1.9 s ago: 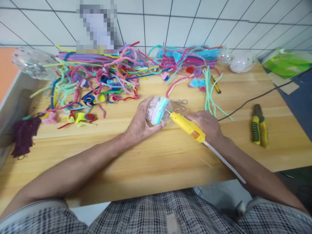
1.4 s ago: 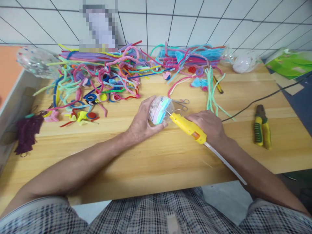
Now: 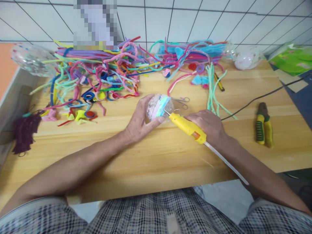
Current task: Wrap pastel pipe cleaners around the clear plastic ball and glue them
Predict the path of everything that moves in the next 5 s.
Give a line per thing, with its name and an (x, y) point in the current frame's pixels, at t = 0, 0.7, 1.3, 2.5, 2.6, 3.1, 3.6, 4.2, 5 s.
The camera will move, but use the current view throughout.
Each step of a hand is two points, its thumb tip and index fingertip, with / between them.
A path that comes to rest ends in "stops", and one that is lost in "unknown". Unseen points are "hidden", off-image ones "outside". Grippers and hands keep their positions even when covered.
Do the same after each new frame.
yellow hot glue gun: (188, 127) (191, 123) (190, 125) (194, 125) (194, 125) (193, 125) (193, 125) (195, 123) (196, 123)
left hand: (162, 121)/(155, 96) (162, 120)/(156, 93) (165, 125)/(158, 94) (165, 126)/(159, 94) stops
right hand: (188, 127)/(181, 119) (190, 123)/(182, 115) (190, 124)/(183, 117) (189, 125)/(183, 116) (189, 125)/(183, 117) (190, 126)/(183, 119) (189, 126)/(183, 120) (188, 125)/(185, 120) (186, 124)/(188, 123)

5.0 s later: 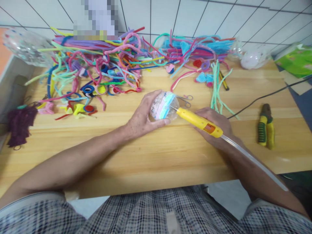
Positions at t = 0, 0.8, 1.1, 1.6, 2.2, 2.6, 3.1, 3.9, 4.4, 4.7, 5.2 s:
clear plastic ball with pastel stripes: (164, 106) (165, 106) (164, 107) (164, 106) (164, 107) (163, 107) (163, 107) (170, 107) (171, 103) (163, 107) (162, 107)
yellow hot glue gun: (199, 122) (200, 122) (201, 122) (202, 121) (213, 112) (273, 70) (267, 73) (257, 79) stops
left hand: (168, 126)/(163, 91) (168, 126)/(164, 91) (168, 125)/(164, 91) (168, 125)/(163, 91) (168, 124)/(163, 91) (166, 121)/(162, 90) (166, 120)/(162, 91) (173, 123)/(166, 90) (175, 117)/(165, 87) (152, 97)/(154, 78) (117, 67)/(119, 69)
right hand: (189, 122)/(190, 122) (191, 123)/(191, 121) (191, 123)/(191, 122) (192, 123)/(192, 119) (199, 113)/(200, 108) (254, 77)/(250, 77) unknown

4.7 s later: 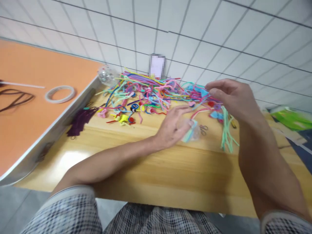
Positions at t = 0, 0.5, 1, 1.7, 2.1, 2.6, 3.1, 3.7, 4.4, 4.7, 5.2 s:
mint green pipe cleaner: hidden hidden hidden (239, 102) (233, 104) (228, 106) (226, 105) (225, 106) (224, 106) (221, 106) (219, 104)
left hand: (194, 124)/(194, 112) (179, 104)/(174, 103) (190, 141)/(185, 116) (187, 144)/(192, 123) (190, 143)/(188, 123) (191, 142)/(190, 123) (188, 135)/(191, 123) (188, 135)/(191, 123) (189, 137)/(191, 125) (190, 137)/(191, 125) (188, 135)/(190, 124)
right hand: (206, 91)/(204, 89) (228, 109)/(227, 115) (224, 132)/(226, 135) (231, 119)/(227, 117) (209, 124)/(208, 120) (200, 128)/(199, 125) (198, 128)/(198, 125) (196, 127)/(197, 125) (193, 129)/(196, 127) (191, 129)/(194, 127) (189, 130)/(193, 128)

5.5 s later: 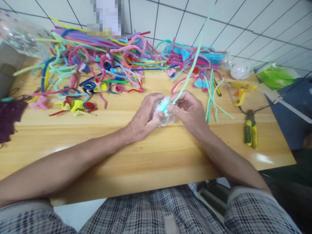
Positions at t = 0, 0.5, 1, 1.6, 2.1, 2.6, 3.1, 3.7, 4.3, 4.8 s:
mint green pipe cleaner: (195, 62) (195, 60) (195, 62) (194, 62) (212, 76) (212, 76) (210, 77) (214, 70) (211, 75) (211, 75)
right hand: (162, 106)/(170, 104) (163, 107)/(171, 104) (163, 107)/(170, 104) (164, 111)/(171, 108) (165, 112)/(171, 109) (167, 112)/(171, 107) (165, 109)/(171, 107) stops

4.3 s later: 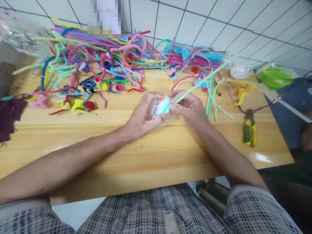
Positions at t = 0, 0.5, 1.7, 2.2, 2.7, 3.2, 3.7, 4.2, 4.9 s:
mint green pipe cleaner: (211, 75) (211, 74) (208, 75) (211, 72) (208, 75) (169, 74) (169, 74) (186, 77) (212, 73)
left hand: (165, 116)/(164, 100) (166, 117)/(167, 99) (166, 117)/(170, 99) (167, 113)/(170, 99) (167, 114)/(170, 99) (167, 111)/(167, 100) (166, 103)/(162, 96) (169, 119)/(164, 93) (168, 118)/(163, 94)
right hand: (166, 108)/(172, 104) (165, 109)/(171, 104) (165, 108)/(170, 105) (166, 108)/(170, 103) (168, 107)/(171, 103) (167, 108)/(168, 96) (157, 120)/(163, 95) (168, 102)/(172, 90) (176, 95)/(176, 99)

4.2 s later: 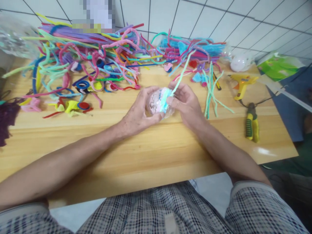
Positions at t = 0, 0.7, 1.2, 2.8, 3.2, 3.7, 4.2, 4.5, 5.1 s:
yellow hot glue gun: (242, 82) (242, 82) (242, 82) hidden (218, 105) (196, 115) (196, 116) (193, 117) (191, 119)
mint green pipe cleaner: (183, 72) (210, 65) (209, 64) (190, 79) (191, 83) stops
right hand: (164, 99)/(169, 87) (172, 91)/(173, 96) (168, 93)/(170, 92) unknown

